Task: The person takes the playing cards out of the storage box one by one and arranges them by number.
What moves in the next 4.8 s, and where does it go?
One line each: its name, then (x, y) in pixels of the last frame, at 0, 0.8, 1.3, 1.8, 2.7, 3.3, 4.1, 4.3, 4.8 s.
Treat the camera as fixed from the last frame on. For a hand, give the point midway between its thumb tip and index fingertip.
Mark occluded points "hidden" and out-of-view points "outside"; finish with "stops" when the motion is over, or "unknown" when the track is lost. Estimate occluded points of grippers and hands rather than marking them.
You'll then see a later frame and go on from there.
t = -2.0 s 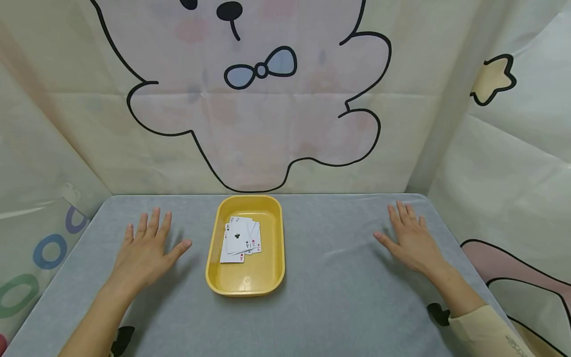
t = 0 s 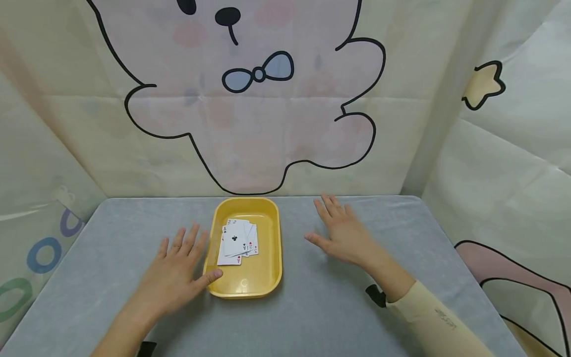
left hand: (216, 251) (224, 263) stops

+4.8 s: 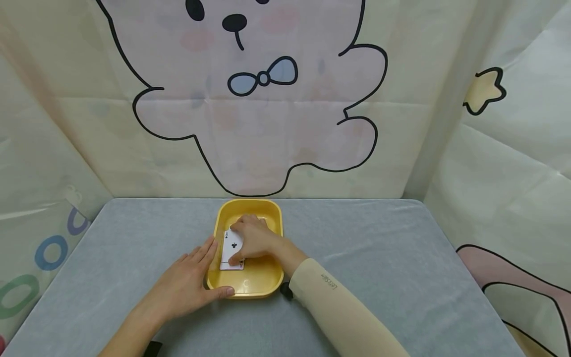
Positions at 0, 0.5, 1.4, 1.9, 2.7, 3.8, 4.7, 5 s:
ace of clubs playing card: (234, 245) (236, 245) (240, 232) (251, 225) (284, 215) (303, 220) (303, 225) (302, 227)
right hand: (232, 246) (233, 248) (237, 236) (249, 228) (282, 217) (305, 221) (305, 227) (305, 227)

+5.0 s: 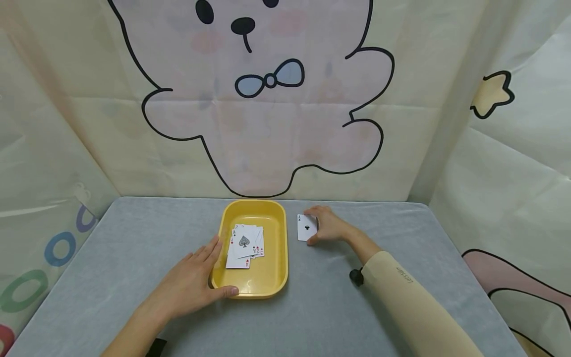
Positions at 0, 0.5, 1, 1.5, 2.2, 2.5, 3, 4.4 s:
right hand: (310, 228) (308, 215) (300, 210) (289, 213) (267, 220) (257, 225) (240, 235) (241, 246)

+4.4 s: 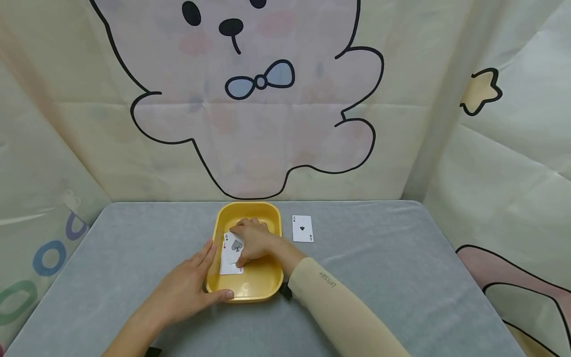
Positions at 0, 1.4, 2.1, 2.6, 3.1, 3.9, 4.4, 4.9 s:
ace of spades playing card: (237, 246) (241, 233) (255, 226) (270, 222) (285, 219) (305, 217) (318, 220) (325, 224)
right hand: (235, 249) (237, 234) (252, 228) (269, 223) (284, 220) (305, 218) (319, 220) (327, 225)

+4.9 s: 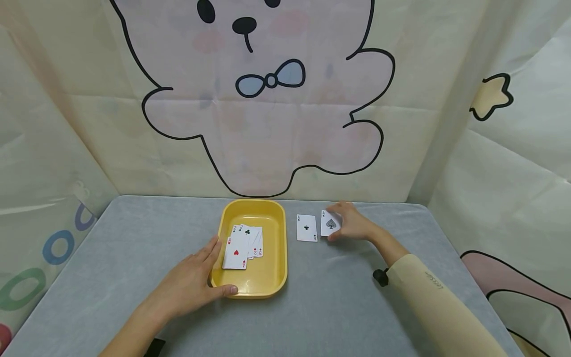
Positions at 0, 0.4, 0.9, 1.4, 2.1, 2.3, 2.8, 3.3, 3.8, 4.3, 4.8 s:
right hand: (332, 225) (333, 229) (334, 230) (329, 219) (315, 216) (310, 216) (288, 219) (252, 229) (235, 240) (232, 250) (234, 255)

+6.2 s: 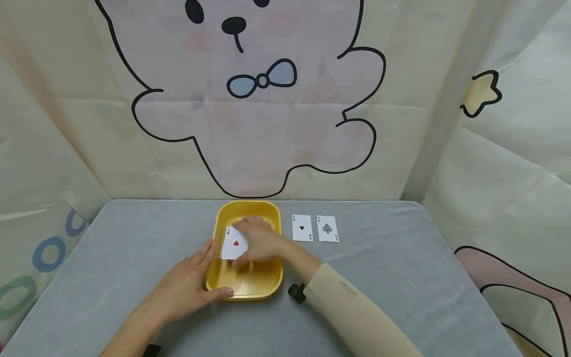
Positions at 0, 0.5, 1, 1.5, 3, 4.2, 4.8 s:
ace of hearts playing card: (236, 243) (251, 231) (284, 224) (311, 222) (350, 228) hidden (351, 229)
right hand: (234, 246) (251, 235) (284, 226) (313, 223) (353, 230) (323, 220) (287, 224)

